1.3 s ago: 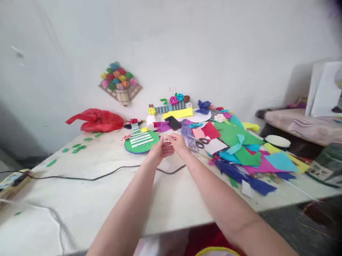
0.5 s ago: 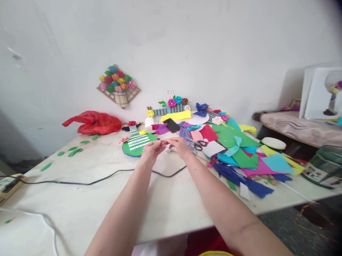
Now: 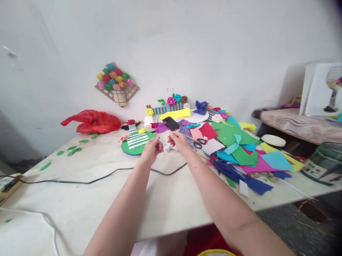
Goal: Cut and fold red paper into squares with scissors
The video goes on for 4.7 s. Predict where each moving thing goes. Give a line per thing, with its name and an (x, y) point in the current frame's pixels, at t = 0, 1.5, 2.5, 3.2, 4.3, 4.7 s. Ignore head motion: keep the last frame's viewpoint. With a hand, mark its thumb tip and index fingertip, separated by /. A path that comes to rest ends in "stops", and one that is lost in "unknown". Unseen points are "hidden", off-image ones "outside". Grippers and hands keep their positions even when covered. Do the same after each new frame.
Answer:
white hot glue gun: (168, 147) (168, 147) (168, 147) (168, 147) (170, 134) (169, 138)
left hand: (162, 136)/(159, 143) (162, 139)/(163, 141) (153, 133)/(154, 149) (157, 135)/(156, 143) (158, 142)/(158, 140) (163, 140)/(162, 141)
right hand: (169, 132)/(169, 138) (162, 139)/(165, 141) (155, 142)/(155, 143) (191, 127)/(188, 130) (173, 139)/(176, 139) (173, 143)/(174, 141)

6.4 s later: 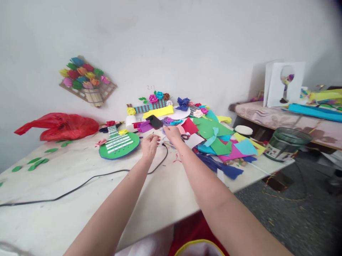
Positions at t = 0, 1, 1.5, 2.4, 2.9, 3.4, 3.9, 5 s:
red crepe paper strip: (190, 127) (190, 127) (187, 122) (158, 129) (150, 138) stops
left hand: (157, 138)/(159, 138) (171, 140)/(172, 142) (170, 139)/(171, 142) (156, 130)/(156, 132) (150, 139)/(149, 139) (148, 139)/(148, 144) (145, 140)/(146, 143) (148, 139)/(151, 140)
right hand: (165, 126)/(164, 133) (193, 125)/(192, 125) (192, 123)/(192, 122) (163, 127)/(164, 127) (160, 135)/(160, 137) (159, 135)/(160, 138) (158, 136)/(159, 139) (158, 141)/(157, 130)

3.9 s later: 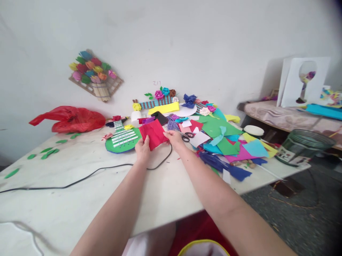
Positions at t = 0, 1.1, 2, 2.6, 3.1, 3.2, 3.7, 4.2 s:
left hand: (149, 135)/(150, 139) (153, 135)/(156, 136) (152, 135)/(155, 135) (152, 134)/(154, 135) (150, 134)/(152, 136) (149, 134)/(151, 136) (147, 134)/(148, 135) (143, 133)/(144, 134)
right hand: (163, 133)/(163, 135) (162, 137)/(162, 126) (163, 135)/(162, 131) (163, 136)/(161, 136) (163, 136)/(160, 137) (164, 135)/(161, 134) (170, 131)/(168, 131) (172, 125)/(166, 129)

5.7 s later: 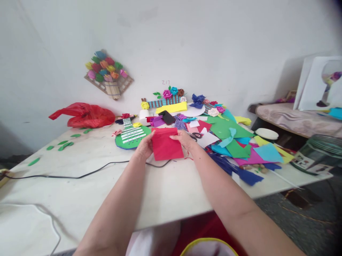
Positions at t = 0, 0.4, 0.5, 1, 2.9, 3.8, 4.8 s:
red crepe paper strip: (167, 144) (162, 137) (160, 135) (159, 133) (157, 129) (161, 133) (163, 133)
left hand: (157, 134)/(158, 134) (156, 134)/(155, 131) (153, 133)/(152, 130) (153, 133)/(151, 129) (150, 130)/(146, 126) (142, 132)/(145, 130) (161, 135)/(163, 131)

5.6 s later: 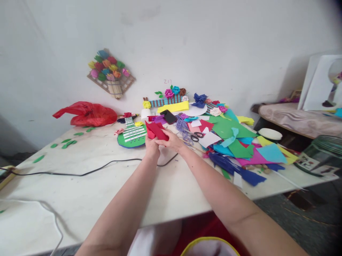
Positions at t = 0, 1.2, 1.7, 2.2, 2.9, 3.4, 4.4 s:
red crepe paper strip: (157, 132) hidden (169, 143) (164, 148) (161, 149) stops
green paper guitar craft: (134, 134) (134, 134) (134, 134) (134, 134) (132, 136) (113, 129) hidden

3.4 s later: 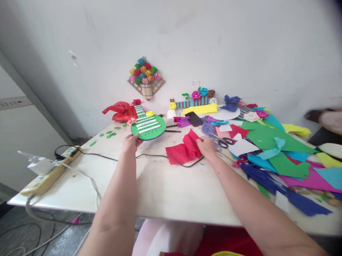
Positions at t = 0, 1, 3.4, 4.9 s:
red crepe paper strip: (184, 150) (184, 149) (184, 141) (187, 148)
green paper guitar craft: (148, 125) hidden (140, 127) (140, 127)

